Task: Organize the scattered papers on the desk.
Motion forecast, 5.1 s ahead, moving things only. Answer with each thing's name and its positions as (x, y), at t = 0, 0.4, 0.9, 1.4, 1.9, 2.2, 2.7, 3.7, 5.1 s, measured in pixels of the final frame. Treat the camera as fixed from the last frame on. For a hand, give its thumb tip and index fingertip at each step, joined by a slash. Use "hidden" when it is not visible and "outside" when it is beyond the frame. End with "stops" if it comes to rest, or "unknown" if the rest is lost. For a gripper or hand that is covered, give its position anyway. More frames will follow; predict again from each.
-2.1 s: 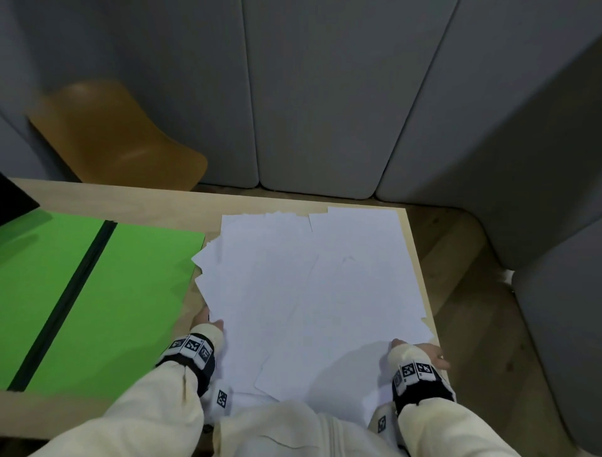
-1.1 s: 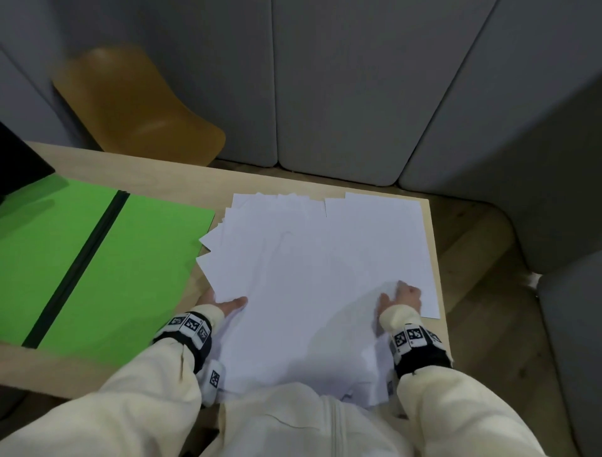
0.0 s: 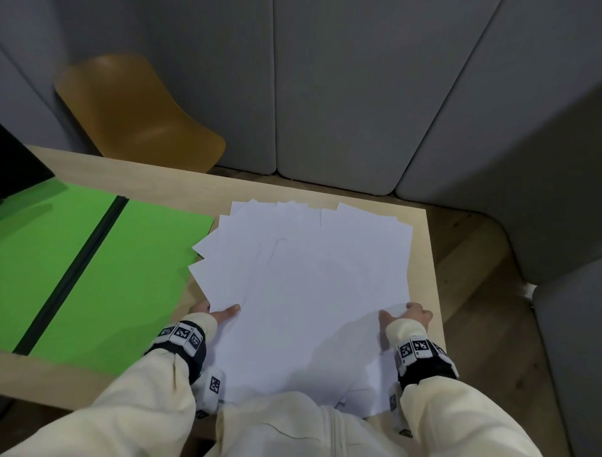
stack of white papers: (306, 303) (303, 302) (303, 296) (292, 298) (303, 301) (304, 301) (306, 303) (310, 300) (292, 305)
left hand: (238, 307)/(222, 307) (224, 291)/(212, 306) (213, 285)/(213, 296) (210, 268)/(195, 277) (225, 302)/(209, 303) (220, 299)/(202, 301) (231, 298)/(207, 304) (219, 291)/(198, 297) (227, 283)/(215, 300)
right hand: (379, 313)/(404, 311) (364, 314)/(386, 311) (379, 312)/(377, 306) (325, 306)/(341, 306) (381, 301)/(415, 300) (371, 297)/(391, 302) (382, 291)/(396, 295) (417, 294)/(419, 289) (338, 301)/(352, 309)

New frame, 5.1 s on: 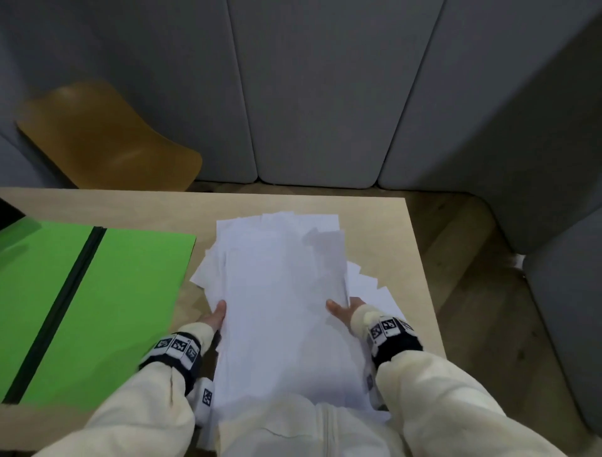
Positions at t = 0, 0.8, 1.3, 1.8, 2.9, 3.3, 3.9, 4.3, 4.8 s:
left hand: (216, 299)/(207, 318) (232, 318)/(210, 326) (214, 311)/(197, 322) (209, 309)/(195, 320) (233, 308)/(209, 309) (245, 308)/(216, 306) (221, 309)/(200, 318) (226, 320)/(211, 325) (226, 321)/(206, 320)
right hand: (328, 300)/(344, 307) (371, 323)/(395, 313) (375, 285)/(387, 270) (380, 278)/(386, 283) (351, 296)/(367, 278) (371, 296)/(366, 289) (365, 307)/(368, 289) (375, 293)/(382, 283) (368, 294)/(374, 291)

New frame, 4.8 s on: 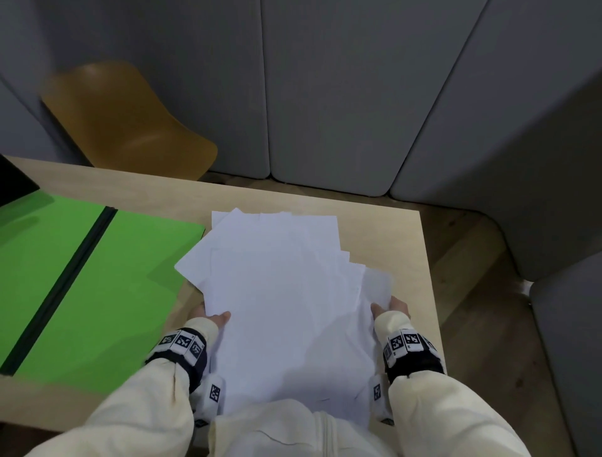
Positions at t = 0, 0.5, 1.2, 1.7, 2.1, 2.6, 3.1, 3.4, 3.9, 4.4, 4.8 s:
stack of white papers: (284, 309) (284, 311) (273, 310) (261, 314) (287, 311) (289, 308) (281, 305) (283, 306) (286, 296) (288, 298) (290, 307)
single white paper sheet: hidden (352, 325) (371, 245) (318, 273) (274, 318) hidden hidden hidden hidden hidden hidden
left hand: (227, 316)/(207, 312) (222, 312)/(202, 315) (226, 305)/(204, 311) (236, 279)/(216, 308) (250, 298)/(225, 307) (229, 302)/(211, 311) (214, 301)/(202, 315) (236, 318)/(219, 315) (247, 301)/(227, 302) (259, 297)/(246, 298) (253, 291)/(225, 296)
right hand: (374, 305)/(379, 303) (360, 319)/(384, 311) (404, 234)/(400, 247) (353, 247)/(360, 244) (334, 313)/(321, 301) (361, 358)/(367, 354) (366, 367)/(361, 364) (359, 318)/(359, 323) (335, 313)/(356, 307) (332, 315)/(348, 308) (329, 324)/(359, 308)

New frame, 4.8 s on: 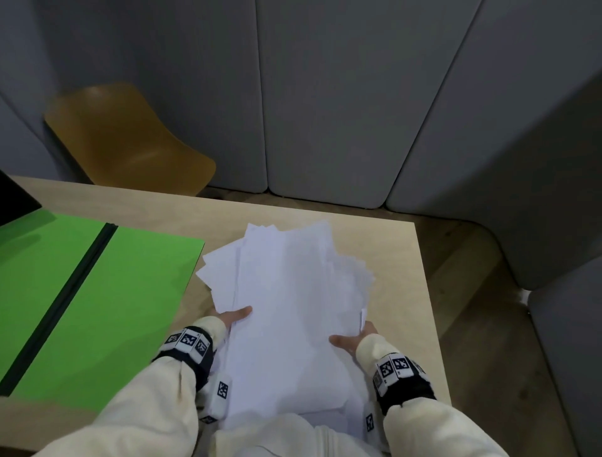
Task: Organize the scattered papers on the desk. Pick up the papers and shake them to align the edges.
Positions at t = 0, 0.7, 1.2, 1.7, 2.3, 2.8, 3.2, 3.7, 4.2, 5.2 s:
stack of white papers: (290, 320) (289, 303) (297, 296) (303, 282) (310, 170) (303, 211) (297, 204) (286, 128) (297, 197) (283, 197)
left hand: (252, 305)/(225, 310) (253, 330)/(240, 318) (251, 296)/(241, 285) (261, 319)/(245, 315) (255, 217)/(231, 197) (254, 248)/(239, 227) (258, 233)/(231, 233) (262, 203)/(245, 206) (258, 211)/(226, 215) (249, 222)/(212, 225)
right hand: (329, 337)/(358, 320) (330, 338)/(345, 324) (339, 334)/(340, 321) (348, 320)/(352, 322) (363, 241)/(386, 227) (356, 254)/(372, 240) (355, 240)/(373, 224) (368, 210)/(392, 197) (358, 232)/(376, 222) (347, 231)/(360, 218)

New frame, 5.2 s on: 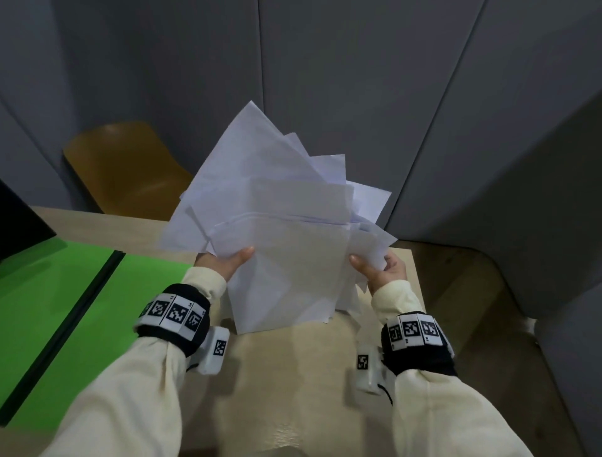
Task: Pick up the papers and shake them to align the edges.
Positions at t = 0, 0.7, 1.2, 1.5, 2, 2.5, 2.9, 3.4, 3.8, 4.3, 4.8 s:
stack of white papers: (284, 226) (304, 234) (291, 206) (295, 206) (298, 215) (299, 221) (302, 242) (304, 241) (305, 244) (318, 260) (311, 344)
left hand: (252, 250)/(217, 253) (272, 263)/(240, 280) (245, 209)/(237, 222) (247, 202)/(242, 218) (268, 245)/(237, 240) (262, 243)/(251, 238) (256, 247)/(249, 247) (258, 244)/(255, 242) (255, 291)/(245, 286) (251, 256)/(252, 260) (250, 329)/(242, 330)
right hand: (344, 258)/(356, 246) (342, 273)/(365, 264) (339, 260)/(360, 249) (352, 253)/(366, 242) (357, 250)/(372, 240) (374, 262)/(391, 272) (362, 298)/(365, 264) (350, 281)/(364, 270) (363, 278)/(373, 263) (384, 248)/(394, 240) (379, 328)/(374, 334)

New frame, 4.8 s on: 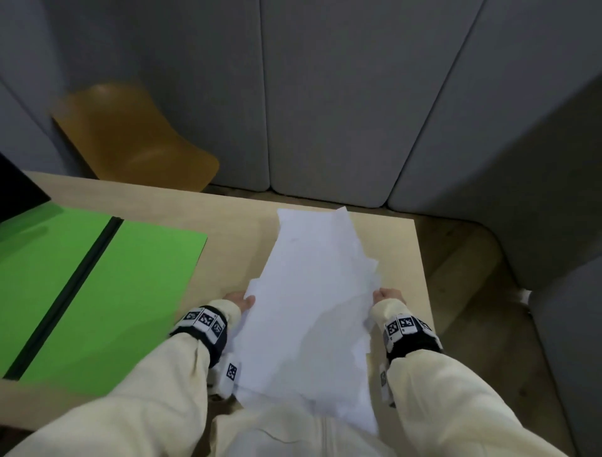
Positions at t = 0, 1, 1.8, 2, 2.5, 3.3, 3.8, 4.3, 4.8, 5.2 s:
stack of white papers: (310, 309) (308, 319) (303, 319) (303, 314) (302, 318) (303, 295) (322, 213) (322, 206) (338, 193) (332, 188)
left hand: (251, 294)/(242, 295) (254, 317)/(239, 318) (253, 318)/(230, 315) (247, 323)/(235, 317) (253, 313)/(242, 315) (245, 313)/(238, 297) (262, 259)/(254, 245) (254, 240)/(262, 229) (291, 182)/(285, 177) (298, 224)/(272, 206)
right hand: (378, 294)/(373, 300) (369, 331)/(366, 330) (371, 341)/(374, 333) (378, 308)/(378, 303) (357, 313)/(365, 325) (342, 309)/(362, 320) (361, 264)/(390, 260) (367, 248)/(392, 241) (392, 232)/(397, 234) (372, 229)/(405, 222)

